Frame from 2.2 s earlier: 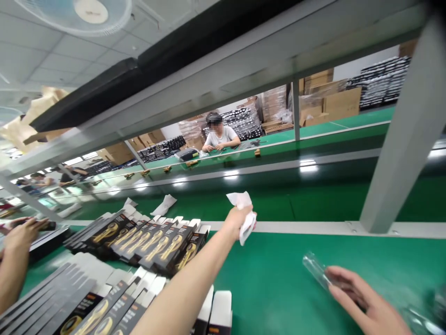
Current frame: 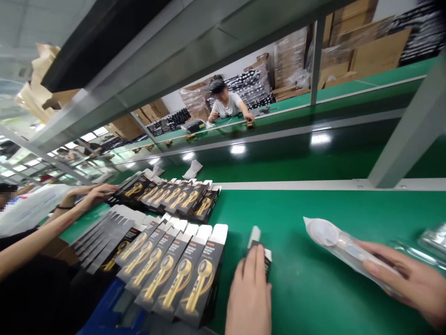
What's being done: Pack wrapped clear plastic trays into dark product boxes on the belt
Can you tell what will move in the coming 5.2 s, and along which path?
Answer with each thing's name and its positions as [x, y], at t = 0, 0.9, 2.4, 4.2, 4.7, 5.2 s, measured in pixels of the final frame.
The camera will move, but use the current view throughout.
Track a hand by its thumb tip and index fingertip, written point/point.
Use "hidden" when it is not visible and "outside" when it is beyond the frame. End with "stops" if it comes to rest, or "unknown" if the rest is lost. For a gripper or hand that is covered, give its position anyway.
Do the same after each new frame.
white wrapped item: [345, 249] [359, 290] [332, 160] [347, 151] stops
clear plastic tray: [364, 259] [366, 291] [331, 160] hidden hidden hidden
dark product box: [258, 256] [321, 293] [306, 152] [313, 152] stops
white wrapped item: [193, 169] [193, 169] [193, 169] [193, 169] [236, 163] [274, 157]
left hand: [257, 283]/[260, 247] [314, 326]/[315, 270] [295, 215]/[303, 212] [276, 161]/[275, 156] unknown
right hand: [361, 258]/[353, 247] [370, 304]/[357, 290] [327, 160]/[332, 159] unknown

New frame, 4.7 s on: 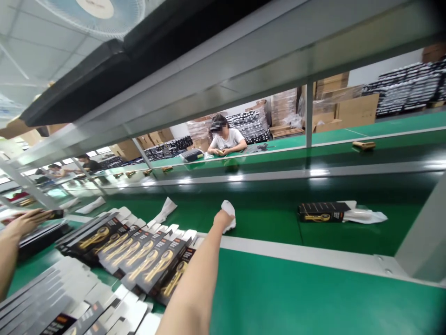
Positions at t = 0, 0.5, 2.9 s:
white wrapped item: [238, 238] [278, 237] hidden

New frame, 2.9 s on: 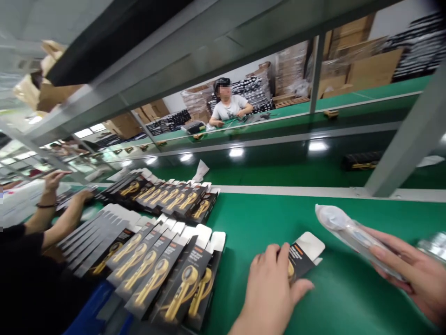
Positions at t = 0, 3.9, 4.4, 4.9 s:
dark product box: [298, 261] [329, 152] stops
white wrapped item: [201, 171] [201, 171] [241, 166] [266, 170]
clear plastic tray: hidden [340, 232] [335, 224] [332, 218]
left hand: [298, 276]/[286, 242] [355, 245]/[342, 210] [246, 156]/[241, 157] [268, 163]/[269, 166]

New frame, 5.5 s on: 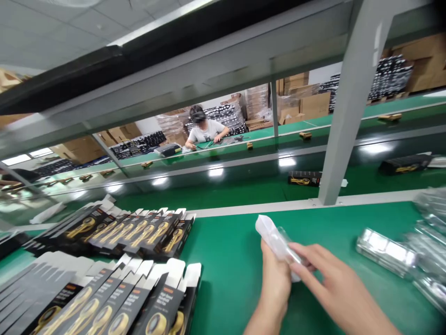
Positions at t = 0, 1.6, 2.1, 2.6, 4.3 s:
white wrapped item: [276, 244] hidden [299, 264] [326, 285] hidden
clear plastic tray: [293, 249] hidden [323, 269] [334, 290] hidden
dark product box: [160, 305] [169, 313] [254, 276] [287, 293] hidden
left hand: [290, 245]/[281, 238] outside/[160, 308] [251, 304]/[245, 263] [276, 316]/[275, 271] unknown

